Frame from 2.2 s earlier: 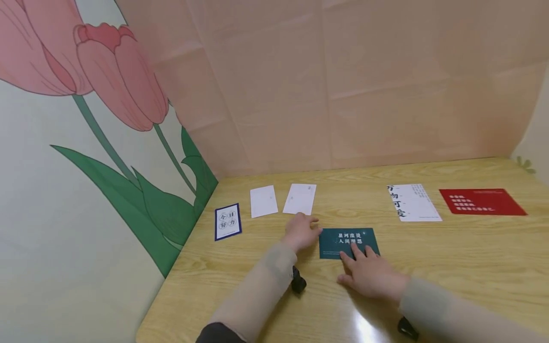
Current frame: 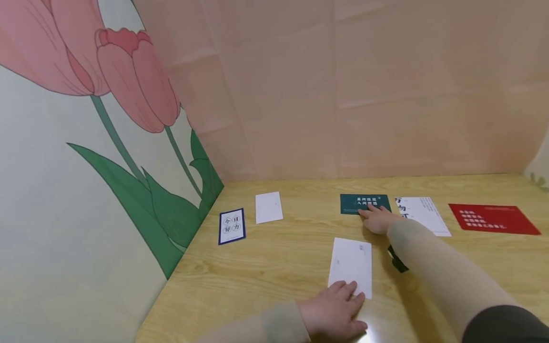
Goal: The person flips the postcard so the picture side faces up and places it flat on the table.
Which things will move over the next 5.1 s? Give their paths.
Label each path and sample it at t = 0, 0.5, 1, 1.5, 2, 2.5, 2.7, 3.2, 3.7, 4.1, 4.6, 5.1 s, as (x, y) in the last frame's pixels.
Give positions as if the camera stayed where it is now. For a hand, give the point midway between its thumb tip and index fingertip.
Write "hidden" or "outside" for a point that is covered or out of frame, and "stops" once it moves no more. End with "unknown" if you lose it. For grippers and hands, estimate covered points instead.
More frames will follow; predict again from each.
red postcard with white back: (351, 268) (354, 269) (355, 268) (354, 266) (353, 267) (354, 273) (355, 276) stops
left hand: (379, 312) (384, 314) (382, 313) (357, 301) (339, 280) (340, 283) (340, 287) (339, 281) (338, 273) stops
right hand: (371, 217) (365, 216) (361, 247) (376, 254) (383, 270) (384, 279) (386, 285) (384, 280) (383, 274) stops

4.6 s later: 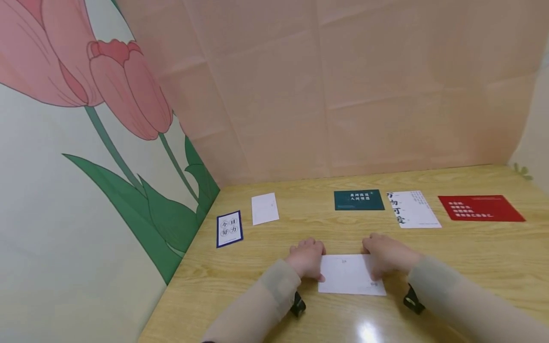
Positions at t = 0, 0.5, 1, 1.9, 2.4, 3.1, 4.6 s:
red postcard with white back: (351, 274) (351, 273) (350, 272) (346, 258) (344, 246) (344, 240) (344, 240)
left hand: (336, 268) (336, 267) (335, 266) (331, 248) (327, 236) stops
right hand: (377, 268) (378, 268) (378, 267) (377, 248) (374, 234) (377, 232) (381, 242)

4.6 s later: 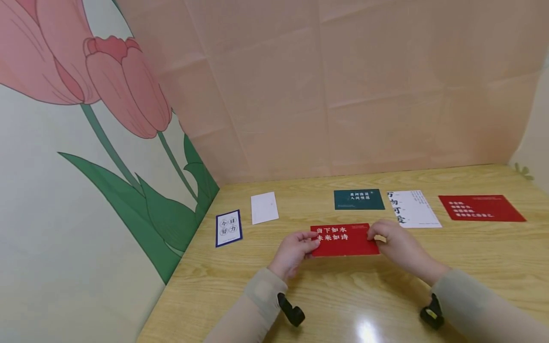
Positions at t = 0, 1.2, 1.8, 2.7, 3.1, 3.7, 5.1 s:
red postcard with white back: (344, 240) (344, 245) (344, 250) (346, 255) (345, 255) (339, 251) (313, 228)
blue postcard with white back: (264, 208) (264, 208) (264, 208) (264, 208) (264, 208) (264, 208) (263, 229)
left hand: (330, 238) (325, 236) (329, 242) (332, 248) (347, 269) (324, 245) (285, 251)
right hand: (381, 242) (376, 237) (376, 243) (377, 250) (368, 266) (354, 277) (329, 247)

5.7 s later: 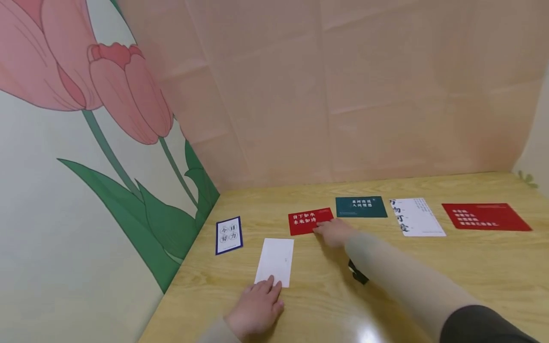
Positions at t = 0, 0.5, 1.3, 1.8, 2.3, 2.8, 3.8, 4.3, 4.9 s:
blue postcard with white back: (274, 263) (313, 268) (357, 268) (358, 263) (356, 269) (357, 275) stops
left hand: (295, 295) (334, 305) (372, 305) (352, 286) (345, 288) (344, 286) (345, 269) stops
right hand: (329, 237) (334, 225) (365, 247) (382, 256) (389, 268) (391, 279) (386, 268) stops

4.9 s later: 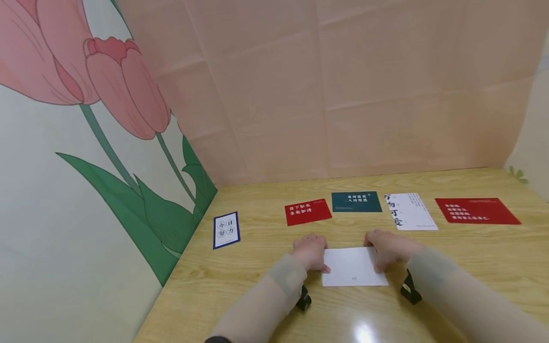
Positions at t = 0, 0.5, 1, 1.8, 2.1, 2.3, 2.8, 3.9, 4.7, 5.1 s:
blue postcard with white back: (353, 267) (353, 265) (348, 258) (345, 242) (345, 237) (345, 233) (343, 229) (341, 234) (344, 250) (344, 253)
left hand: (339, 262) (339, 261) (332, 246) (327, 233) (327, 232) (327, 232) (319, 224) (325, 229) (329, 242) (330, 246)
right hand: (381, 261) (379, 259) (377, 249) (376, 232) (378, 231) (379, 233) (379, 233) (376, 222) (375, 241) (374, 246)

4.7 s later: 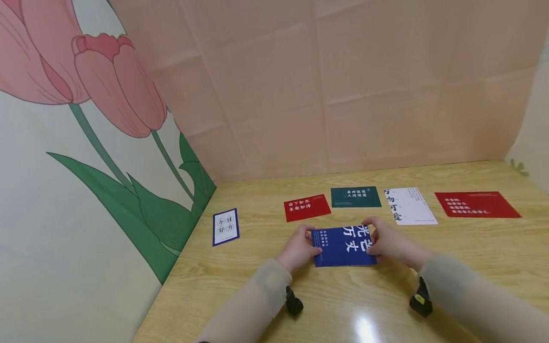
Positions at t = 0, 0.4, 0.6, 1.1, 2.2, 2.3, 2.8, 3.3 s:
blue postcard with white back: (343, 246) (344, 249) (344, 251) (344, 252) (351, 253) (347, 253) (315, 259) hidden
left hand: (328, 239) (329, 242) (331, 242) (336, 244) (365, 293) (364, 294) (335, 299) unknown
right hand: (374, 238) (373, 242) (374, 245) (365, 256) (367, 260) (363, 260) (341, 278) unknown

